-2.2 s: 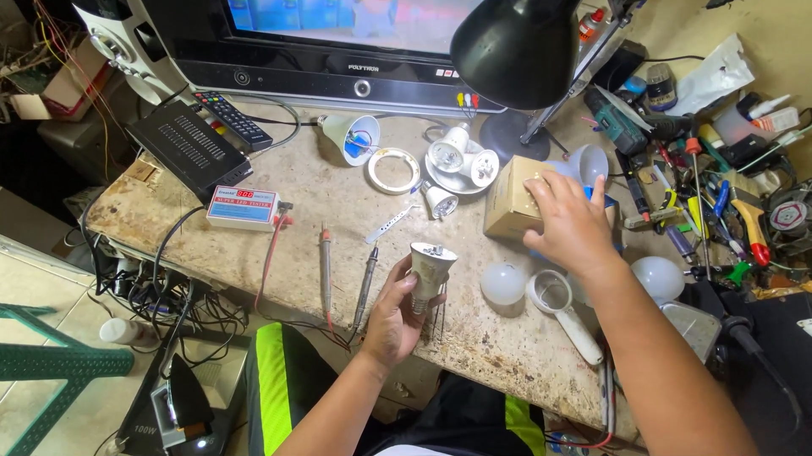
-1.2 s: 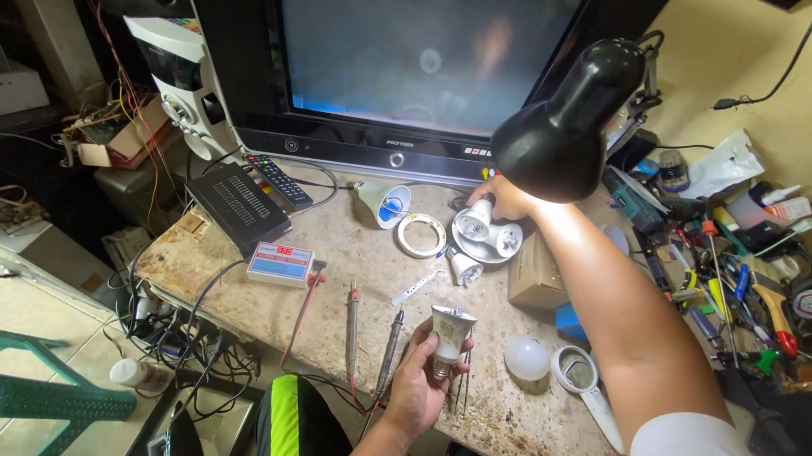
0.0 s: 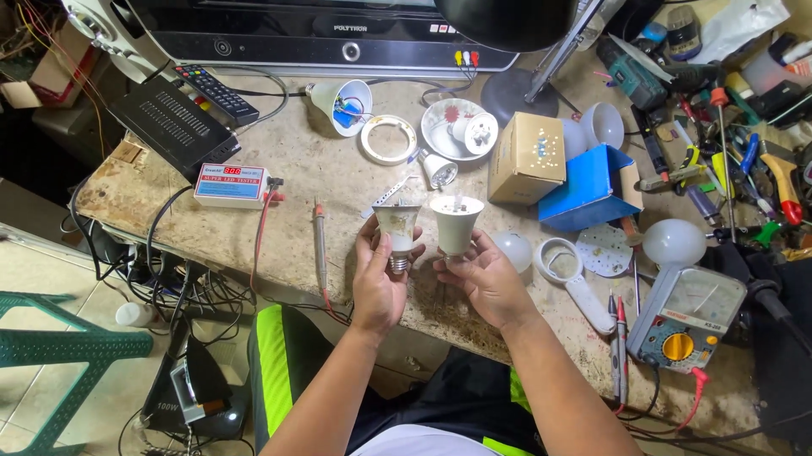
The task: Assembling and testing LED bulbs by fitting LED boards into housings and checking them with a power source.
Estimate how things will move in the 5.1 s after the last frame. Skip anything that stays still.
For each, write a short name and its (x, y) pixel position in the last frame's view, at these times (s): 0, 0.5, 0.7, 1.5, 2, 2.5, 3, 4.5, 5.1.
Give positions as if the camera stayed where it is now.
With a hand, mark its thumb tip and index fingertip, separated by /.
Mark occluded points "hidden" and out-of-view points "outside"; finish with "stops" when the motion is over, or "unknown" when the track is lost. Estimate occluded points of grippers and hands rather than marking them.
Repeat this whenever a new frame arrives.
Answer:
white LED bulb housing: (454, 224) (461, 226) (462, 225) (457, 225) (462, 224) (467, 225) (479, 225) (476, 221) (471, 227)
left hand: (385, 244)/(382, 224) (397, 241)/(383, 213) (398, 242)/(383, 211) (405, 247)/(382, 210) (410, 245)/(385, 211) (410, 244)/(387, 210) (425, 251)/(387, 215) (413, 248)/(380, 240) (421, 253)/(371, 239)
right hand: (449, 262)/(452, 230) (442, 264)/(451, 238) (442, 262)/(450, 236) (442, 261)/(450, 238) (448, 261)/(457, 233) (447, 258)/(463, 227) (448, 256)/(460, 233) (475, 236)/(477, 221) (459, 245)/(477, 218)

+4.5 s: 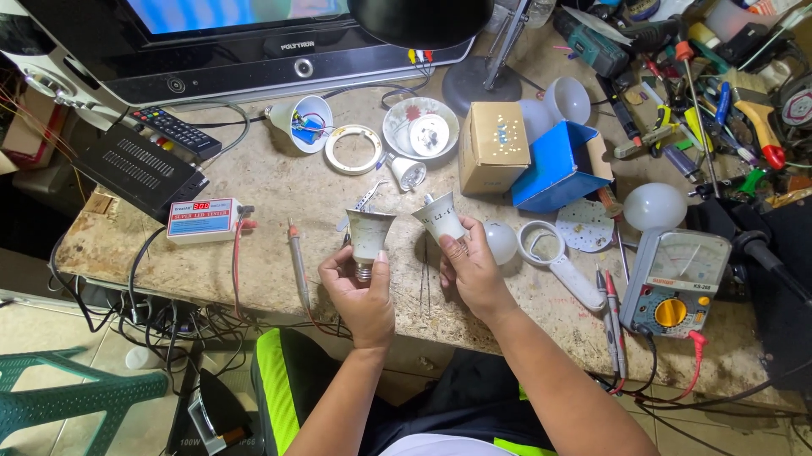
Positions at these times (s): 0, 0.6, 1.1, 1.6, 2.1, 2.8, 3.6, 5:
stained yellowish LED bulb housing: (368, 238) (374, 245) (373, 245) (374, 244) (372, 242) (375, 239) (389, 237) (353, 263)
left hand: (385, 256)/(351, 254) (394, 260)/(339, 255) (392, 262)/(336, 257) (394, 261)/(336, 256) (394, 259)/(335, 256) (393, 258)/(352, 254) (376, 257)/(376, 243) (362, 271)/(382, 270)
right hand: (444, 235)/(447, 219) (429, 246)/(446, 216) (426, 248)/(450, 212) (423, 250)/(447, 212) (460, 234)/(444, 226) (484, 227)/(441, 234) (482, 228)/(442, 232) (473, 231)/(440, 242)

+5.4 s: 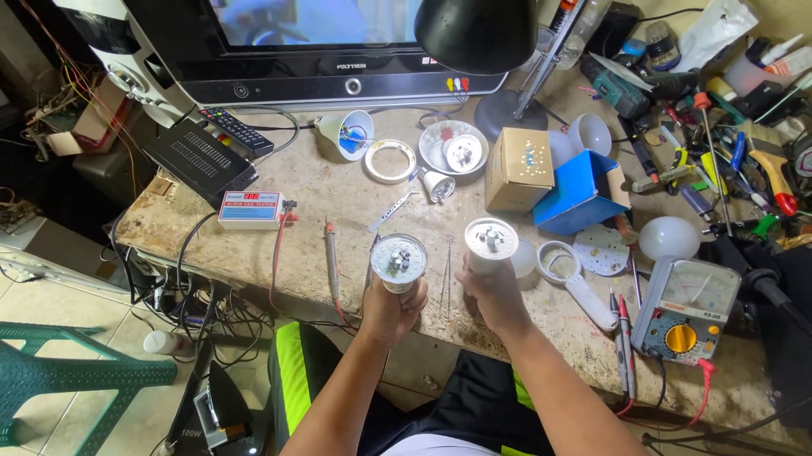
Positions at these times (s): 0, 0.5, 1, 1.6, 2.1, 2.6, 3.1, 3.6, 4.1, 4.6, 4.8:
stained yellowish LED bulb housing: (398, 262) (415, 264) (414, 267) (403, 259) (392, 248) (418, 228) (418, 227) (402, 222) stops
white LED bulb housing: (490, 244) (486, 268) (481, 272) (478, 269) (478, 252) (471, 251) (461, 245) (465, 248) (430, 259) stops
left hand: (401, 265)/(423, 267) (388, 232)/(431, 233) (386, 227)/(404, 249) (392, 238)/(417, 240) (371, 233)/(406, 245) (419, 236)/(400, 229) (424, 239)/(412, 223) (474, 271)/(462, 221) (444, 278)/(418, 229) (433, 276)/(417, 230) (433, 275)/(419, 231)
right hand: (458, 273)/(466, 272) (442, 265)/(466, 271) (446, 274)/(469, 245) (439, 271)/(458, 267) (438, 265)/(458, 272) (447, 265)/(464, 240) (447, 263)/(450, 246) (455, 267)/(444, 267) (454, 255)/(437, 240) (439, 254)/(435, 237) (439, 252)/(434, 237)

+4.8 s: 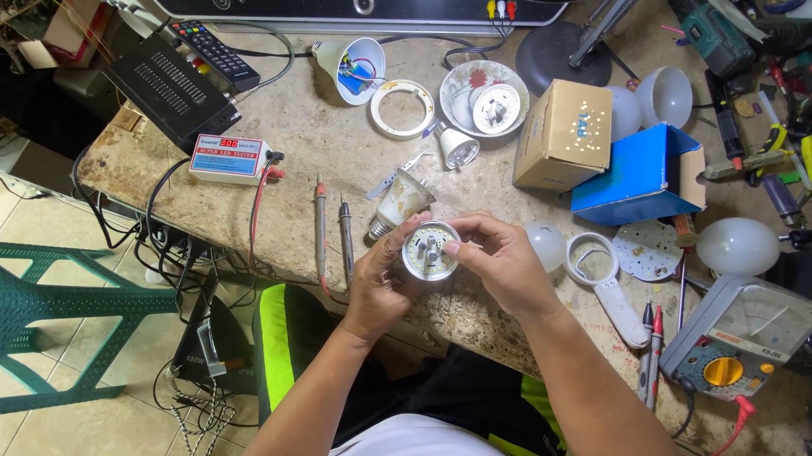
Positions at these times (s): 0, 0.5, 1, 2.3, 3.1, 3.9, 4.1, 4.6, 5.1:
white LED bulb housing: (431, 251) (434, 253) (433, 252) (438, 258) (434, 252) (412, 246) (403, 245) (395, 241) (404, 243)
metal tweezers: (451, 266) (451, 266) (451, 266) (451, 266) (451, 266) (451, 266) (451, 266) (451, 266) (455, 233)
left hand: (433, 270)/(420, 219) (437, 267)/(426, 221) (439, 270)/(421, 220) (439, 267)/(429, 227) (449, 282)/(417, 221) (432, 277)/(398, 220) (425, 274)/(390, 219) (424, 269)/(382, 213) (419, 276)/(390, 213)
right hand: (443, 248)/(440, 226) (442, 249)/(441, 226) (442, 249)/(440, 227) (446, 254)/(446, 234) (456, 233)/(441, 228) (530, 206)/(510, 208) (674, 212)/(644, 210) (507, 291)/(515, 274) (445, 280)/(456, 264)

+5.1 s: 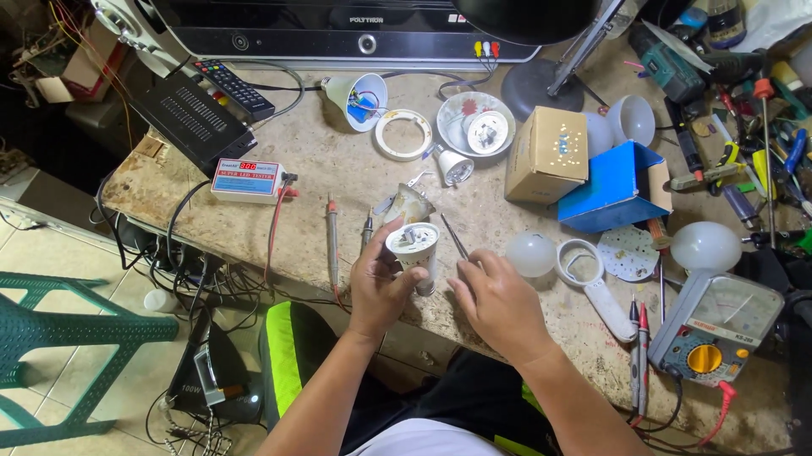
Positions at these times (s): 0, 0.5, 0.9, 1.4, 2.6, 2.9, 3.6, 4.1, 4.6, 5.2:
white LED bulb housing: (414, 248) (428, 252) (441, 265) (446, 272) (442, 270) (441, 269) (438, 266) (432, 272) (433, 274) (430, 268)
metal tweezers: (457, 241) (478, 228) stops
left hand: (429, 276)/(399, 222) (447, 285)/(413, 227) (444, 274)/(432, 240) (449, 279)/(442, 250) (444, 280)/(421, 242) (444, 280)/(413, 237) (445, 291)/(410, 236) (448, 296)/(413, 244) stops
right hand: (451, 282)/(459, 268) (466, 260)/(459, 244) (468, 260)/(462, 246) (460, 266)/(462, 250) (450, 262)/(458, 249) (450, 261)/(456, 248) (505, 315)/(503, 307) (506, 323)/(504, 316) (490, 347)/(513, 312) (479, 378)/(512, 326)

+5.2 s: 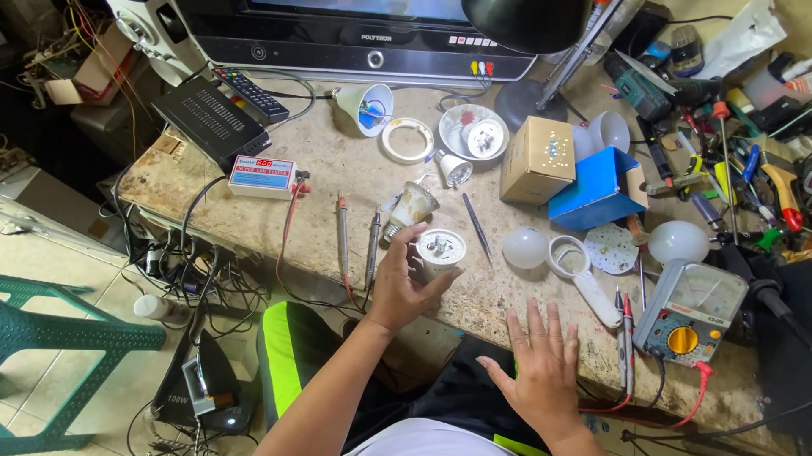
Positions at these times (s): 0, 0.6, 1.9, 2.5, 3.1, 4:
right hand: (480, 362)/(511, 312) (489, 355)/(542, 311) (475, 360)/(523, 300) (485, 360)/(506, 296) (479, 355)/(503, 298) (474, 352)/(493, 293)

